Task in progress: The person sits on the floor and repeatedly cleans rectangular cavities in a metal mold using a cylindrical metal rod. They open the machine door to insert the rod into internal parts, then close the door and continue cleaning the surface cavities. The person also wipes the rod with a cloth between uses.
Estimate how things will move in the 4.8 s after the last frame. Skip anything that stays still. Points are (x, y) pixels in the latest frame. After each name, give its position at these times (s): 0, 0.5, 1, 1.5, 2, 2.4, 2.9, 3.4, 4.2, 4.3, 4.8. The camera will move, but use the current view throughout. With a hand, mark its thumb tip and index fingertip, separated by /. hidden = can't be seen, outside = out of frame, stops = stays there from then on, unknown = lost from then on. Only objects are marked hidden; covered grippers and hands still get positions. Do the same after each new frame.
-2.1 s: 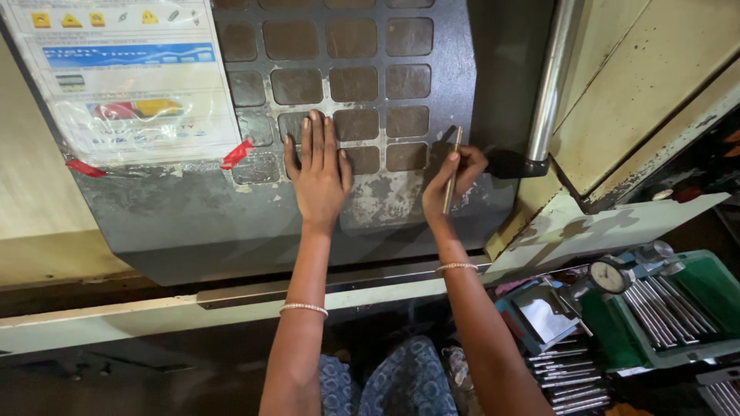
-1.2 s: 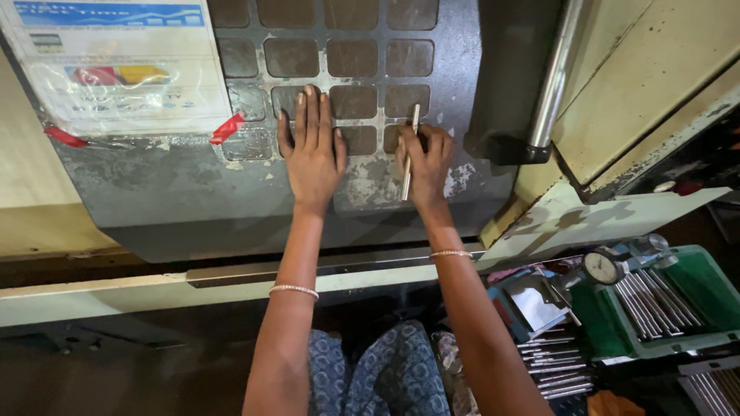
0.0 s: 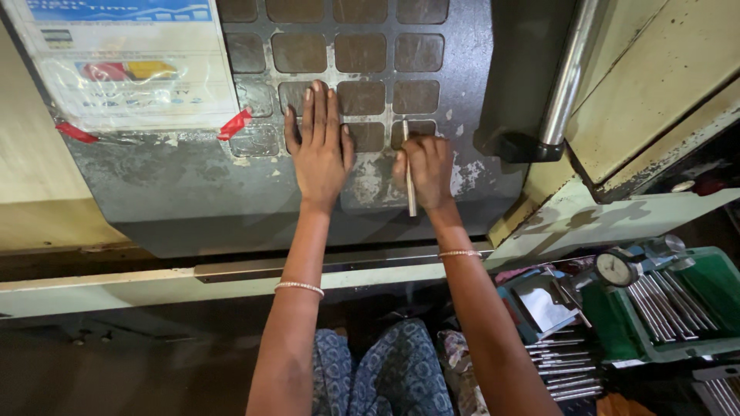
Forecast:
steel rod: (409, 168) (413, 147) (443, 116) (450, 102) (444, 91) (434, 81) (416, 68) (408, 64) (420, 58) (424, 57) (415, 49)
left hand: (342, 127)/(328, 89) (347, 105)/(334, 68) (358, 97)/(357, 61) (377, 94)/(394, 65) (373, 86)/(390, 58) (365, 77)/(380, 53) (350, 55)/(364, 30) (357, 49)/(348, 14) (351, 35)/(348, 6) stops
right hand: (401, 151)/(406, 141) (407, 125)/(410, 119) (437, 101)/(445, 94) (446, 85)/(453, 78) (440, 75)/(447, 66) (431, 65)/(436, 57) (412, 54)/(418, 45) (404, 49)/(410, 42) (420, 37)/(426, 41) (424, 38)/(429, 42) (414, 32)/(420, 33)

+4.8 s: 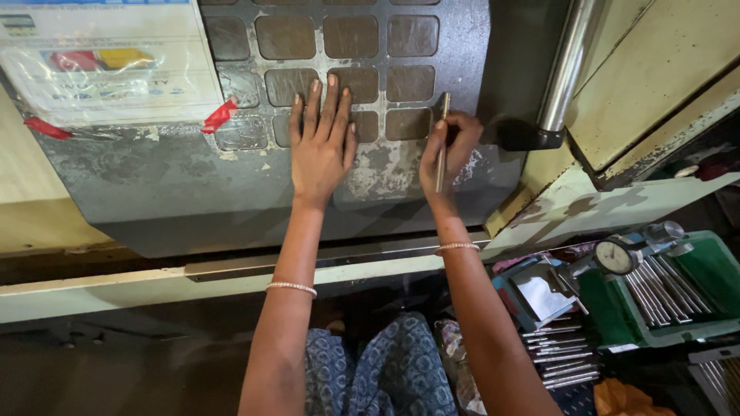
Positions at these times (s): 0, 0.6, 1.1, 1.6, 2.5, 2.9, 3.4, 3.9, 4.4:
grey sliding machine door: (303, 89) (303, 89) (303, 89) (303, 89) (267, 78) (197, 87) (62, 94) outside outside
steel rod: (442, 143) (452, 122) (484, 159) (524, 230) (517, 234) (487, 223) (412, 172) (297, 123) (250, 100)
left hand: (349, 124)/(345, 89) (354, 118)/(350, 84) (376, 130)/(373, 96) (546, 89)/(500, 52) (527, 63)/(512, 46) (390, 80)/(375, 69) (228, 57)/outside outside outside
right hand: (441, 123)/(449, 120) (440, 104)/(461, 93) (486, 136)/(496, 125) (543, 236)/(526, 217) (531, 219)/(507, 213) (501, 210)/(477, 213) (427, 151)/(398, 165) (287, 74)/(281, 83) (267, 50)/(255, 58)

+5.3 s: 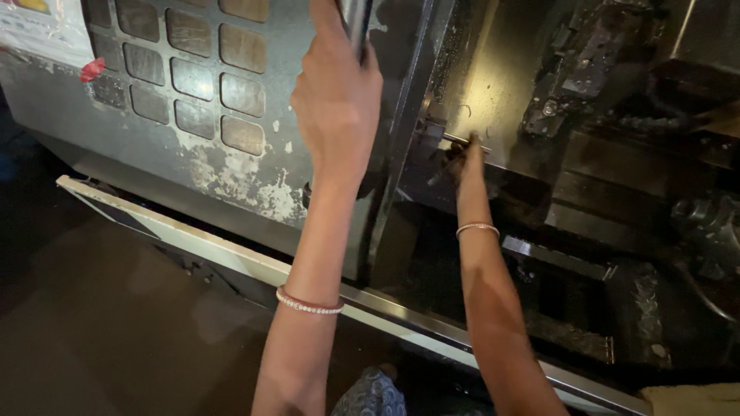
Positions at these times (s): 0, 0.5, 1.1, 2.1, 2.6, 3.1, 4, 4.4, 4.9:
grey sliding machine door: (199, 90) (193, 84) (234, 61) (270, 42) (282, 29) (292, 24) (301, 52) (366, 50) (501, 44)
steel rod: (460, 142) (448, 134) (462, 113) (477, 98) (477, 85) (482, 83) hidden hidden hidden
machined steel rod: (451, 163) (472, 153) (483, 140) (491, 127) (487, 110) (453, 159) (528, 250) (558, 243) outside
left hand: (362, 41)/(328, 8) (349, 35)/(323, 21) (381, 9)/(363, 7) outside outside outside (437, 21)/(419, 13) (520, 33)/(504, 28) (688, 79)/(659, 70)
right hand: (478, 106)/(457, 120) (460, 119)/(463, 116) (472, 101)/(479, 101) (489, 88)/(494, 86) (491, 66)/(487, 75) (483, 116)/(472, 125) (556, 214)/(554, 212) (611, 199)/(596, 207) outside

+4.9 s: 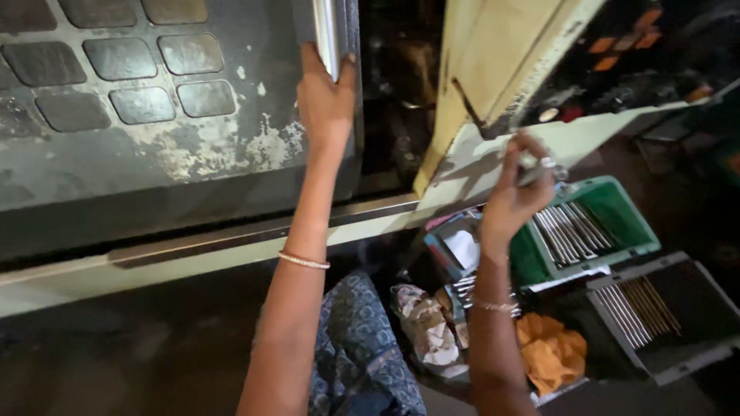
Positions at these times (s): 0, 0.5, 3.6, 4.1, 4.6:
grey sliding machine door: (139, 75) (219, 74) hidden hidden (244, 158)
machined steel rod: (536, 169) (566, 136) (501, 231) (503, 228) (505, 227)
left hand: (346, 55)/(322, 49) (461, 63)/(441, 51) unknown
right hand: (514, 145)/(518, 139) (563, 131)/(567, 112) (490, 232)/(494, 225) (495, 233)/(511, 225) (505, 238)/(513, 226)

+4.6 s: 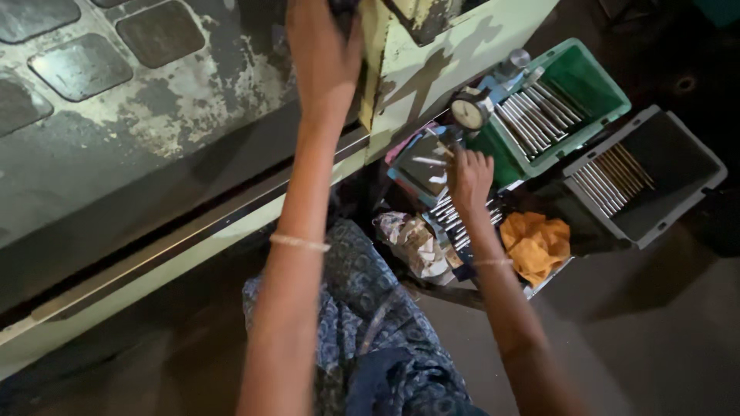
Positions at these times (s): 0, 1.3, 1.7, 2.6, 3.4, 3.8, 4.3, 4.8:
machined steel rod: (446, 149) (334, 237) (307, 265) (317, 280) (339, 273) (319, 267) (352, 233) (312, 241)
slotted metal gauge plate: hidden (320, 262) (315, 261) (317, 280) (324, 264) (278, 248) (262, 299) (306, 301)
square keyhole gauge plate: hidden hidden hidden hidden hidden (292, 279) (314, 246) (310, 256)
right hand: (449, 162)/(455, 146) (328, 255)/(331, 255) (323, 276)/(318, 261) (339, 291)/(332, 279) (328, 285)/(337, 282) (302, 273)/(303, 272) (328, 244)/(326, 250) (327, 249)/(322, 242)

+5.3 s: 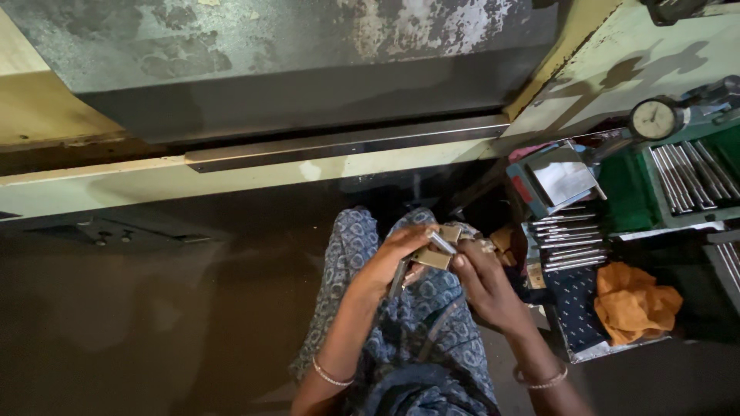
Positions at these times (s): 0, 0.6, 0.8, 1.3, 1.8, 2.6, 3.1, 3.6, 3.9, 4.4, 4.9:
machined steel rod: (446, 245) (461, 282) (486, 248) (447, 254) (526, 221) (596, 158) (716, 167) (709, 171) hidden hidden hidden
steel rod: hidden hidden hidden hidden hidden hidden hidden hidden (570, 261) (563, 254) (540, 221)
slotted metal gauge plate: (397, 278) (411, 290) (405, 290) hidden hidden hidden hidden hidden hidden hidden hidden
square keyhole gauge plate: (436, 247) (453, 267) (436, 257) (447, 239) (496, 226) (521, 238) (516, 240) (522, 254) (527, 272) hidden hidden
left hand: (425, 233)/(436, 243) (444, 244)/(452, 257) (432, 241)/(436, 261) (435, 207)/(450, 215) (488, 212)/(496, 206) (510, 222)/(517, 222) (507, 228)/(514, 227) (524, 231)/(529, 236) (538, 238)/(534, 245) (521, 232)/(528, 241) (492, 200)/(509, 181)
right hand: (459, 259)/(457, 257) (454, 285)/(455, 280) (466, 251)/(473, 254) (456, 254)/(469, 243) (528, 235)/(530, 226) (599, 167)/(611, 157) (707, 161)/(718, 161) (706, 155)/(710, 144) (625, 236)/(627, 230) (601, 238)/(612, 246) (573, 214)/(546, 214)

